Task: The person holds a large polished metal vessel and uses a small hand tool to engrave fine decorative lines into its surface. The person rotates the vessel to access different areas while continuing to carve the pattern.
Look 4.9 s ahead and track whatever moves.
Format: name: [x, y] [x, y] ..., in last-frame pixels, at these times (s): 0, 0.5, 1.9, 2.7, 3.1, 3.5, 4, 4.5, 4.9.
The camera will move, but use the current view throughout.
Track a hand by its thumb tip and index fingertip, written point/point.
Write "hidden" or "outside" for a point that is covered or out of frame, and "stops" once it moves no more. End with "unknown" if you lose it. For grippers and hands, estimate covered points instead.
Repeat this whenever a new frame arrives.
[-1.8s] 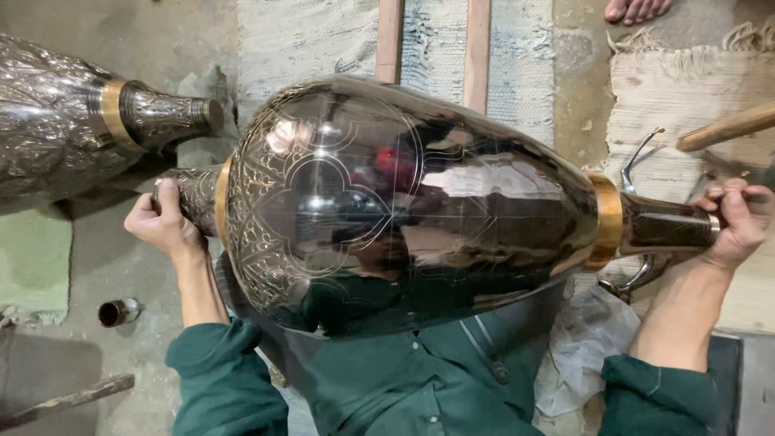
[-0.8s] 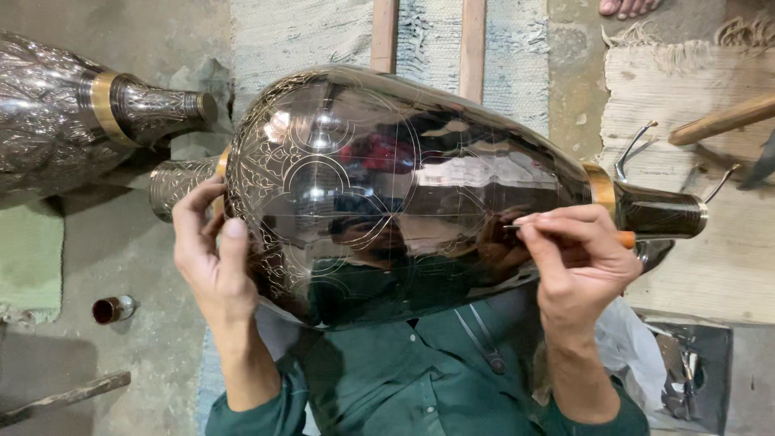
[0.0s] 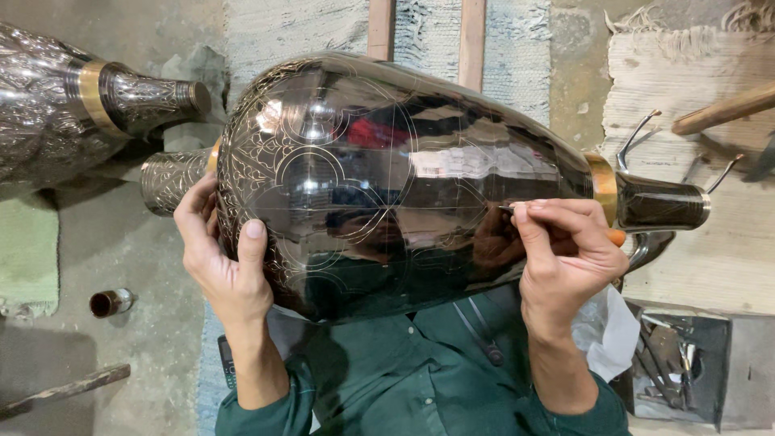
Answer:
orange-handled engraving tool: [566, 224] [564, 222] [563, 219] [559, 218] [558, 218] [557, 217] [552, 214] stops
left hand: [257, 217]/[211, 180] [256, 214]/[211, 179] [256, 210]/[212, 176] [256, 208]/[211, 176] [256, 208]/[210, 176] [255, 208]/[208, 171] [253, 205]/[208, 173] stops
right hand: [518, 206]/[533, 208] [516, 206]/[531, 206] [518, 204]/[532, 205] [514, 204]/[528, 206] [512, 203]/[524, 205] [510, 205]/[522, 206] [503, 205]/[514, 209] stops

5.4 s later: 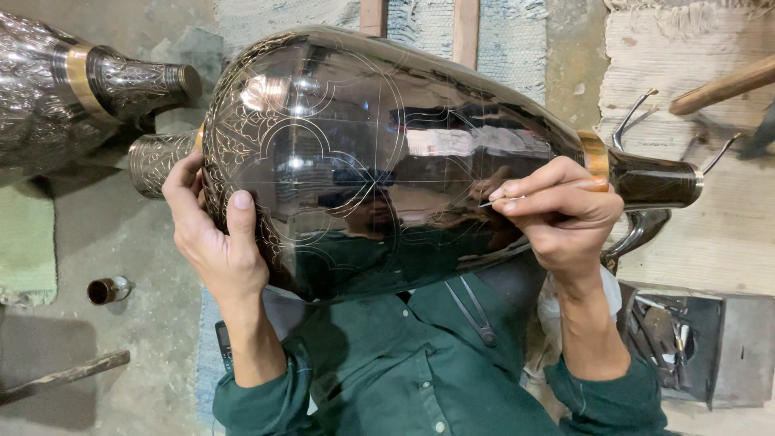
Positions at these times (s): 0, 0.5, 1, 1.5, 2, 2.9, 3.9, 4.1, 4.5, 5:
large dark polished metal vase, partly engraved: [394, 165] [392, 165] [393, 165] [393, 163] [394, 164] [401, 171] [411, 182] [413, 184] [411, 181] [409, 174]
orange-handled engraving tool: [546, 195] [545, 194] [544, 192] [545, 190] [549, 190] [630, 193] [714, 176] [726, 174] [725, 175] [659, 208]
left hand: [245, 187]/[200, 157] [243, 187]/[198, 157] [243, 188]/[200, 157] [242, 187]/[198, 157] [243, 189]/[198, 156] [212, 191]/[189, 157] [163, 130]/[163, 158] [156, 138]/[160, 161] [152, 136]/[161, 176] [195, 183]/[185, 159]
right hand: [501, 197]/[510, 203] [499, 200]/[508, 208] [499, 202]/[508, 208] [499, 206]/[508, 208] [502, 203]/[508, 209] [578, 199]/[596, 210] [703, 153]/[683, 167] [715, 162]/[683, 166] [722, 157]/[681, 161] [633, 193]/[684, 165]

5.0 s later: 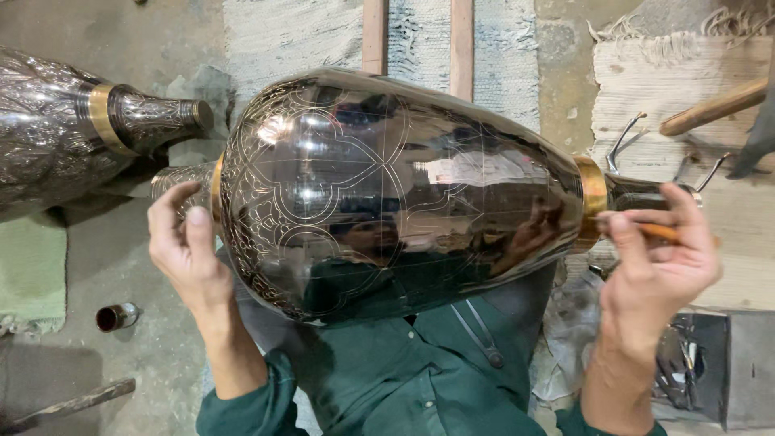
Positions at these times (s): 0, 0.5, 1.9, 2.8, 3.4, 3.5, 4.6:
orange-handled engraving tool: [642, 228] [546, 230] [546, 227] [545, 227] [546, 220] stops
left hand: [198, 207]/[190, 184] [261, 223]/[209, 187] [260, 219]/[213, 187] stops
right hand: [616, 213]/[663, 186] [506, 220]/[519, 211] [501, 214]/[515, 211] [503, 215]/[514, 214] [505, 210]/[516, 213] stops

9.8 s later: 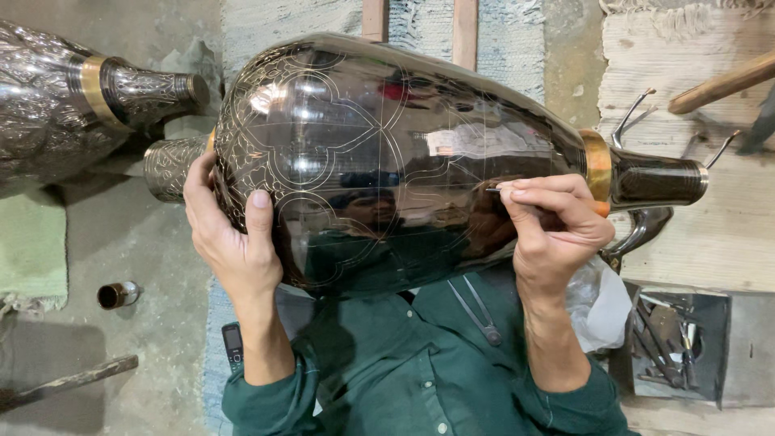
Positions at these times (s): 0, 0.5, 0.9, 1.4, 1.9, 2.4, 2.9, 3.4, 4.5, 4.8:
orange-handled engraving tool: [550, 200] [549, 197] [547, 198] [544, 197] [541, 200] [542, 199] [540, 198] [541, 198] [660, 192] [752, 189]
left hand: [266, 189]/[212, 158] [262, 186]/[208, 157] [261, 186]/[209, 158] [260, 183]/[209, 157] [258, 185]/[206, 157] [261, 185]/[207, 157] [258, 183]/[206, 157] [258, 185]/[206, 157] [191, 170]/[164, 151] [153, 124]/[123, 141]
right hand: [503, 190]/[515, 193] [502, 191]/[514, 195] [501, 191]/[510, 198] [496, 195]/[506, 200] [496, 202]/[504, 209] [499, 203]/[504, 214] [496, 203]/[504, 212] [496, 205]/[503, 212] [621, 191]/[633, 197] [765, 149]/[723, 162]

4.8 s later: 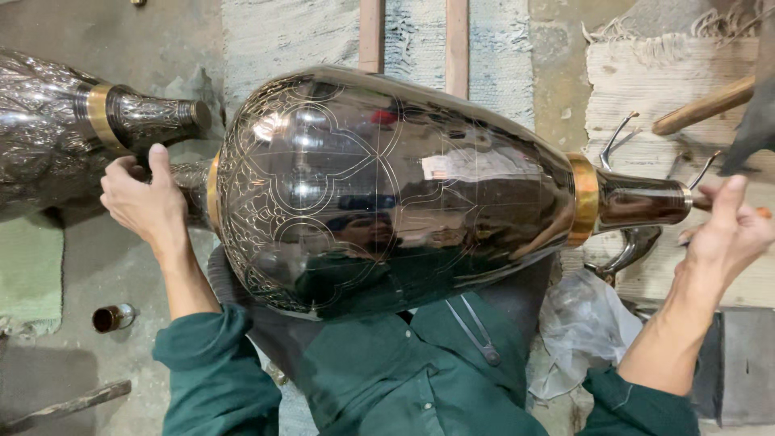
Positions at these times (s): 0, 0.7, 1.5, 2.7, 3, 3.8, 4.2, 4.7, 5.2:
orange-handled engraving tool: [730, 210] [716, 219] [697, 231] [540, 221] [539, 221] stops
left hand: [158, 141]/[130, 156] [177, 152]/[176, 175] [193, 160]/[171, 150] [273, 195]/[222, 162] stops
right hand: [741, 172]/[703, 183] [700, 189]/[663, 202] [669, 215]/[717, 194] [498, 210]/[510, 207] [497, 209]/[509, 206] [493, 208]/[503, 207] [492, 208]/[502, 205] [491, 209]/[502, 210] [488, 210]/[499, 211]

